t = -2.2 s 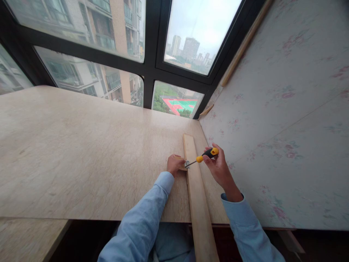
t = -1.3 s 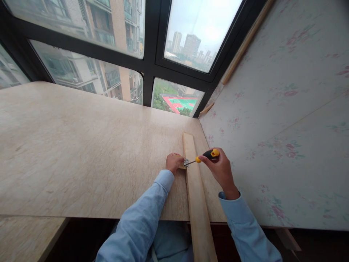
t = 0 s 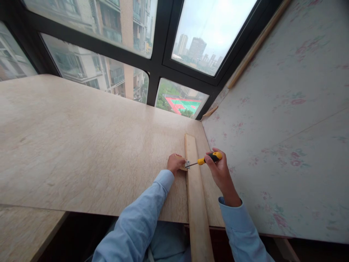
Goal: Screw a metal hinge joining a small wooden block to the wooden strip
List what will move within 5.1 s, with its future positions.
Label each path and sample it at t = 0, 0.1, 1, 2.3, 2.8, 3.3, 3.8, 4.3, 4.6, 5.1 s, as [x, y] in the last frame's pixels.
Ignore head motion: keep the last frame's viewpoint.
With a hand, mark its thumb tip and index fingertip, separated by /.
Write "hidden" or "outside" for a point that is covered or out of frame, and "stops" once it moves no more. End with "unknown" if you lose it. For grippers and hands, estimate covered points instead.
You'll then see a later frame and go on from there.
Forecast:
yellow and black screwdriver: [206, 160] [205, 160] [207, 160] [216, 159] [216, 165] [210, 161] [217, 172] stops
small wooden block: [183, 167] [183, 168] [183, 167] [183, 167] [182, 166] [182, 165] [182, 164] [182, 162] [187, 160] [198, 166]
left hand: [186, 162]/[182, 158] [186, 162]/[182, 158] [186, 161]/[182, 158] [185, 161]/[182, 158] [183, 159]/[182, 158] [182, 158]/[181, 157] [183, 158]/[181, 157] [183, 157]/[181, 152] [194, 167]/[191, 153] [192, 173]/[198, 161]
right hand: [206, 157]/[212, 150] [208, 159]/[213, 147] [206, 158]/[214, 152] [220, 154]/[230, 150] [210, 155]/[212, 156] [206, 162]/[210, 163] [201, 172]/[203, 165] [194, 177]/[196, 171] [194, 177]/[196, 171] [200, 179]/[206, 168]

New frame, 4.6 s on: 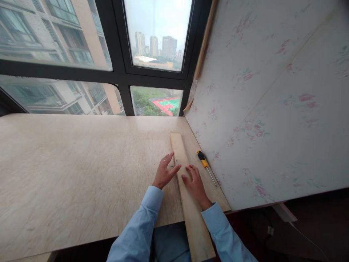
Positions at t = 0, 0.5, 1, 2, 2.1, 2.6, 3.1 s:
long wooden strip: [187, 189] [189, 191] [187, 190] [185, 192] [186, 191] [185, 189] [194, 180]
small wooden block: [172, 160] [185, 162] [166, 167] [166, 167] [166, 167] [166, 167] [173, 160]
small metal hinge: hidden hidden hidden [175, 164] [175, 164] [175, 164] [180, 157]
left hand: [179, 165]/[174, 152] [182, 171]/[184, 158] [181, 180]/[178, 167] [180, 181]/[181, 174] [181, 181]/[180, 175] [185, 192]/[183, 179] [194, 184]/[190, 171]
right hand: [184, 175]/[185, 168] [190, 175]/[194, 162] [189, 176]/[189, 164] [179, 175]/[176, 162] [185, 179]/[187, 166] [185, 190]/[189, 174] [189, 179]/[193, 165]

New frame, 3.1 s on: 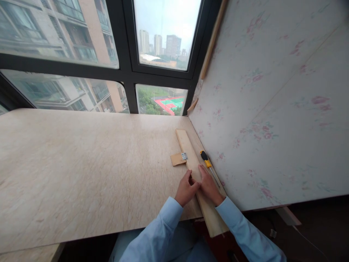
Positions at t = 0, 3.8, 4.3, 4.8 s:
left hand: [198, 183]/[194, 170] [132, 207]/[136, 204] stops

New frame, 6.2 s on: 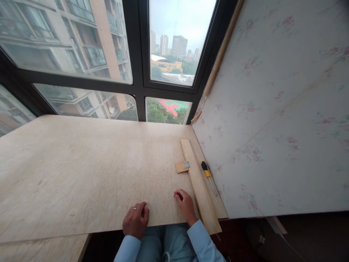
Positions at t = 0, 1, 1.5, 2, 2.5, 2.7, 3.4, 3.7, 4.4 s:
long wooden strip: [197, 181] [197, 183] [197, 182] [181, 186] [160, 191] [142, 208] [132, 212] [131, 213] [131, 216]
small wooden block: [181, 167] [181, 167] [181, 167] [163, 172] [138, 179] [117, 197] [106, 196] stops
small metal hinge: [187, 165] [187, 165] [187, 165] [170, 169] [147, 175] [127, 190] [116, 190] [118, 191] [115, 193]
left hand: [144, 205]/[145, 204] [144, 203]/[145, 200] [145, 206]/[147, 203] [144, 208]/[148, 207] [137, 194]/[140, 188] [133, 197]/[135, 189] [123, 199]/[125, 194] stops
right hand: [177, 195]/[173, 195] [192, 178]/[194, 169] [189, 175]/[195, 167] unknown

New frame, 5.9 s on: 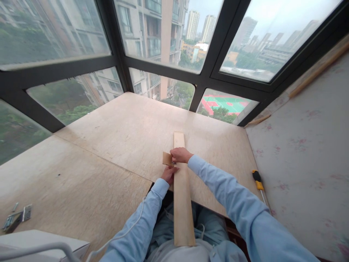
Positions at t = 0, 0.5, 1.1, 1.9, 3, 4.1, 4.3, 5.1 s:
left hand: [180, 168]/[178, 162] [179, 165]/[177, 160] [176, 163]/[178, 161] stops

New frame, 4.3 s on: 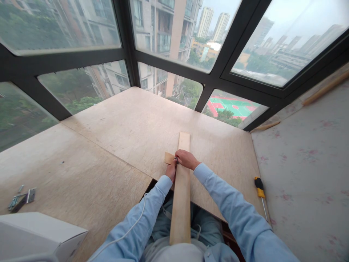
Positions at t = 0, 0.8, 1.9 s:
right hand: [178, 158]/[176, 158] [179, 157]/[176, 159] [166, 143]/[163, 144]

